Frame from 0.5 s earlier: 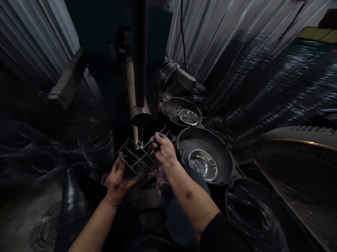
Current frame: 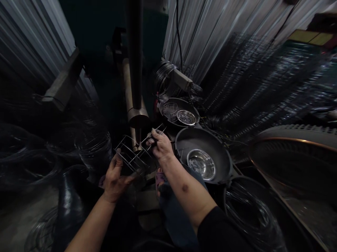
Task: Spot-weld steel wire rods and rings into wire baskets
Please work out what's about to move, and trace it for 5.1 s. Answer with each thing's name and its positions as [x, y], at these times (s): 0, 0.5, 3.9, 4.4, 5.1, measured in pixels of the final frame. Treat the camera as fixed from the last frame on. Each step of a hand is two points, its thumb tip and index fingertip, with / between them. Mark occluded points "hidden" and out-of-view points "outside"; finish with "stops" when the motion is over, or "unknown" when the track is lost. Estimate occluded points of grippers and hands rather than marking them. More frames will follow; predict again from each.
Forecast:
round steel wire basket with handle: [133, 157] [133, 156] [129, 153] [130, 151] [127, 177]
right hand: [150, 127]/[154, 133] [150, 126]/[153, 132] [142, 130]/[148, 132] [141, 128]/[147, 132] [133, 160]/[140, 158]

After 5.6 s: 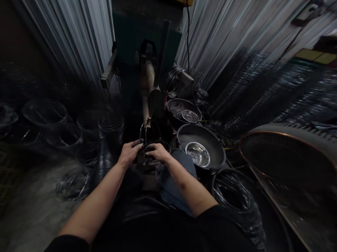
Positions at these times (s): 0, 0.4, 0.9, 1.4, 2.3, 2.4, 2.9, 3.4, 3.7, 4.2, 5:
round steel wire basket with handle: [147, 153] [149, 154] [146, 175] [148, 177] [148, 177] [148, 178] [147, 179] [146, 179] [146, 181] [145, 179] [148, 166]
left hand: [146, 144]/[144, 141] [153, 142]/[153, 139] [149, 159]/[149, 158] [150, 163]/[149, 160] [138, 178]/[143, 171] [137, 181]/[143, 174] [138, 180]/[141, 175] [137, 179]/[140, 175] [137, 181]/[140, 176] [133, 168]/[130, 157] [147, 149]/[147, 145]
right hand: [143, 153]/[145, 150] [152, 145]/[153, 143] [153, 158]/[154, 160] [150, 160]/[151, 161] [144, 164]/[151, 154] [143, 165]/[152, 152] [145, 165]/[155, 151] [148, 165]/[154, 152] [143, 167]/[149, 154] [143, 165]/[144, 156] [153, 146]/[151, 146]

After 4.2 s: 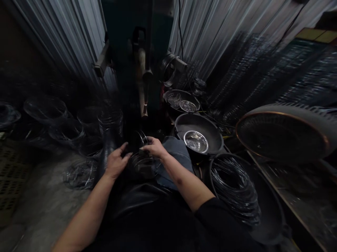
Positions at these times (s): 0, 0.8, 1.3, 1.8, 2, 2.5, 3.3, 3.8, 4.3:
round steel wire basket with handle: [143, 161] [144, 148] [147, 166] [149, 168] [149, 165] [144, 172] [144, 178] [144, 156] [145, 159]
left hand: [131, 153]/[128, 144] [143, 131]/[143, 130] [139, 127]/[142, 125] [139, 129]/[141, 128] [140, 124]/[142, 124] [143, 131]/[145, 132] unknown
right hand: [141, 148]/[141, 141] [149, 130]/[147, 130] [149, 125]/[145, 125] [153, 128]/[150, 128] [152, 124]/[149, 124] [149, 133]/[146, 131] [153, 138]/[150, 138] [157, 133]/[156, 131] [152, 145]/[152, 143]

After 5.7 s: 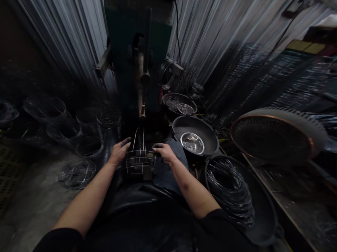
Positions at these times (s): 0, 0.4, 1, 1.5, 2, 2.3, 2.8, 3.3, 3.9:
left hand: [132, 142]/[130, 138] [133, 146]/[131, 141] [129, 135]/[127, 131] [135, 134]/[135, 132] [136, 145]/[138, 144] [136, 147]/[138, 146] [135, 148]/[137, 150] [135, 148]/[132, 144] [137, 148]/[132, 142]
right hand: [152, 149]/[152, 148] [152, 153]/[152, 151] [145, 153]/[145, 154] [132, 169]/[131, 170] [154, 153]/[153, 143] [152, 153]/[149, 139] [149, 152]/[149, 140] [157, 149]/[159, 145] [142, 159]/[145, 158]

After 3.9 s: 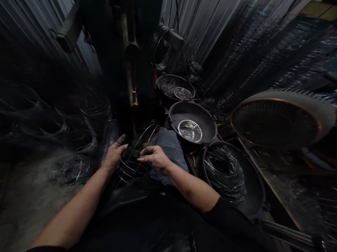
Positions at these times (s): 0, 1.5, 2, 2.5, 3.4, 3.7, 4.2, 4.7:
round steel wire basket with handle: [134, 165] [138, 166] [143, 161] [140, 140] [135, 149] [140, 152] [137, 153] [137, 149]
left hand: [130, 144]/[124, 136] [141, 128]/[136, 126] [136, 132]/[134, 129] [137, 127]/[135, 127] [122, 125]/[128, 113] [123, 112]/[128, 101] [127, 102]/[130, 105] [126, 95]/[129, 99]
right hand: [136, 160]/[140, 157] [123, 159]/[123, 161] [144, 124]/[139, 120] [134, 118]/[134, 121] [140, 124]/[138, 118] [141, 105]/[136, 104] [141, 102]/[136, 101] [139, 96]/[139, 99]

